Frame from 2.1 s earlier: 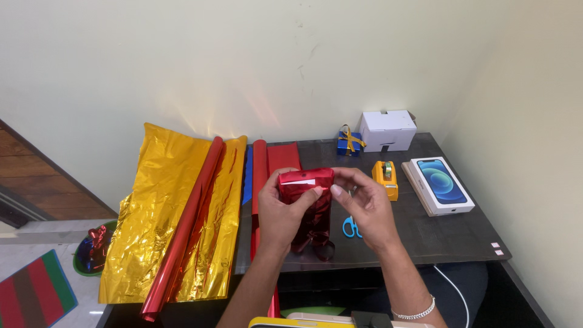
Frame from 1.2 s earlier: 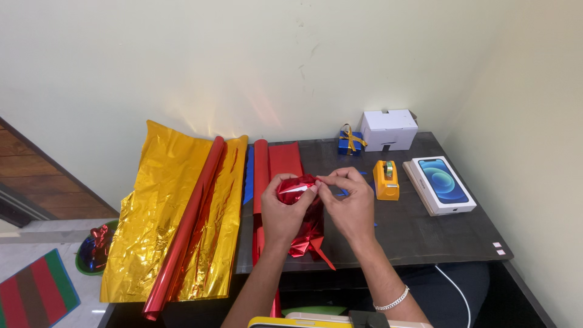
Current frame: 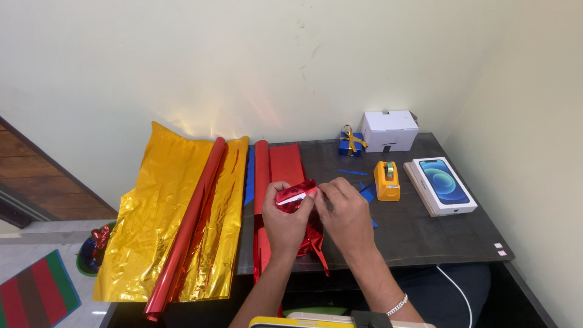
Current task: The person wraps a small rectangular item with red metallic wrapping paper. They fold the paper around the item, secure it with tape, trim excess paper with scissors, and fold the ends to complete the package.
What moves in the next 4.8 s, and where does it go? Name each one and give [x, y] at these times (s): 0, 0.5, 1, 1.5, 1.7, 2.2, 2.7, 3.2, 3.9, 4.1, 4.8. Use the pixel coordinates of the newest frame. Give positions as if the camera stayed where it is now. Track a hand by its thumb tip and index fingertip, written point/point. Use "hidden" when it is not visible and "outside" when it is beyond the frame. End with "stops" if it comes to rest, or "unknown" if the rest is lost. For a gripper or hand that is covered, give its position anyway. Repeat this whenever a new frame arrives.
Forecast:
left hand: [313, 192]/[294, 190] [311, 196]/[300, 184] [309, 194]/[287, 181] stops
right hand: [317, 190]/[320, 186] [318, 199]/[316, 190] [320, 207]/[315, 193] [321, 203]/[314, 195] [316, 209]/[314, 193] [397, 186]/[396, 181] [388, 177]/[393, 182] [392, 175]/[391, 182] [392, 183]/[395, 180] [392, 185]/[407, 179] [389, 189]/[405, 187]

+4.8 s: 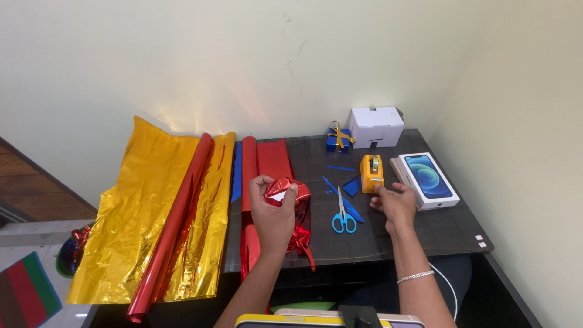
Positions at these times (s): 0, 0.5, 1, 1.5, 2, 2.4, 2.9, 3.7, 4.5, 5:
piece of clear tape: [377, 187] [377, 185] [369, 194] [308, 193] [305, 197] [306, 196] hidden hidden hidden hidden
left hand: [294, 186]/[277, 181] [295, 186]/[276, 181] [296, 188]/[277, 182] [296, 187]/[275, 184] [296, 190]/[276, 186] [297, 189]/[275, 186] [296, 189]/[273, 185] [297, 190]/[277, 184] [298, 201]/[284, 188] [296, 204]/[292, 201]
right hand: [379, 186]/[394, 184] [378, 184]/[395, 182] [370, 192]/[387, 186] [311, 193]/[327, 177] [307, 195]/[327, 179] [308, 197]/[324, 186] [312, 207]/[308, 192] [371, 174]/[384, 170] [371, 171]/[378, 181] [373, 171]/[378, 181]

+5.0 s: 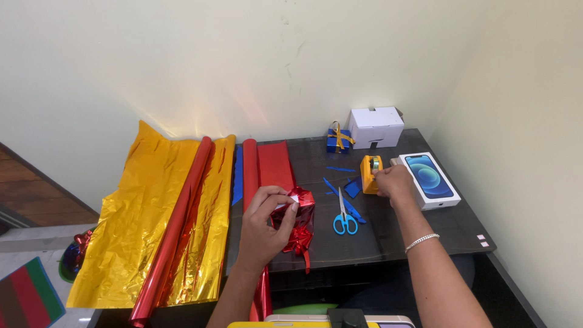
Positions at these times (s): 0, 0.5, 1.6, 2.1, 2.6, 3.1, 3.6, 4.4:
piece of clear tape: hidden hidden hidden hidden [380, 180] [380, 184] [372, 189] [304, 205]
left hand: [295, 206]/[291, 203] [297, 203]/[274, 176] [295, 200]/[274, 179] [296, 198]/[275, 179] [295, 198]/[274, 178] [294, 198]/[275, 179] stops
right hand: [373, 171]/[378, 181] [375, 170]/[380, 178] [381, 167]/[384, 167] [386, 171]/[399, 166] [387, 181]/[400, 176] [383, 183]/[397, 179] [373, 186]/[387, 181] [307, 206]/[332, 194]

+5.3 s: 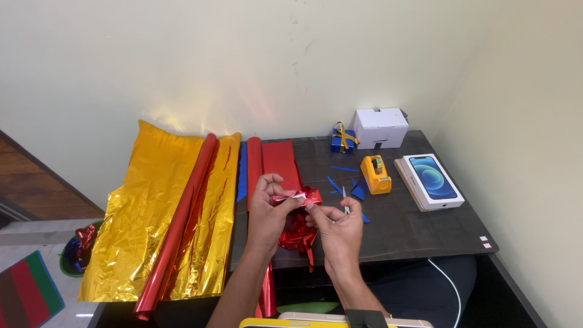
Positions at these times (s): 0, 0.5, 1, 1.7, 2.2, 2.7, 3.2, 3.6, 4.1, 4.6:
left hand: [300, 198]/[284, 180] [303, 200]/[286, 181] [300, 197]/[283, 177] [300, 201]/[286, 181] [299, 200]/[284, 178] [274, 201]/[270, 189] [271, 195]/[270, 198] [269, 196]/[272, 198] [272, 195]/[272, 198] [276, 198]/[270, 192]
right hand: [311, 205]/[336, 198] [312, 206]/[332, 199] [306, 216]/[315, 204] [317, 192]/[315, 174] [306, 197]/[309, 175] [300, 198]/[306, 181] [295, 205]/[297, 186] [287, 197]/[266, 181] [274, 192]/[274, 187] [278, 191]/[276, 187]

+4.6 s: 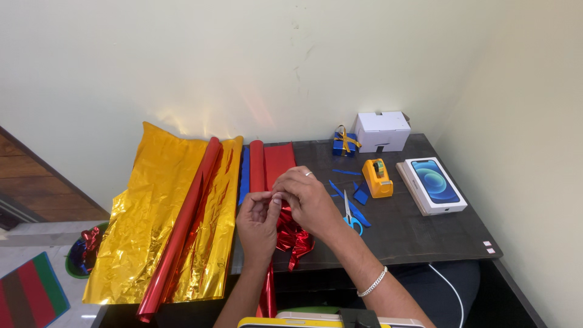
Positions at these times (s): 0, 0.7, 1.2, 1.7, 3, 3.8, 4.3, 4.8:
right hand: [280, 193]/[277, 189] [286, 197]/[280, 194] [286, 190]/[280, 178] [284, 197]/[279, 190] [291, 207]/[280, 199] [288, 211]/[281, 198] [294, 208]/[287, 201] [301, 207]/[290, 199]

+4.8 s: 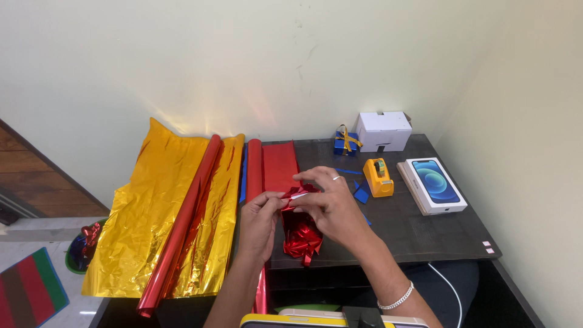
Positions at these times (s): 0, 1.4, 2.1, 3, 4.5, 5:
piece of clear tape: hidden hidden hidden [383, 181] [338, 187] [295, 204]
left hand: [280, 199]/[284, 194] [285, 202]/[285, 200] [285, 202]/[286, 198] [284, 202]/[285, 198] [286, 203]/[282, 193] [284, 204]/[276, 202]
right hand: [302, 206]/[291, 198] [382, 175]/[389, 182] [384, 171]/[383, 179] [388, 180]/[388, 179] [344, 193]/[355, 178] [297, 203]/[307, 182]

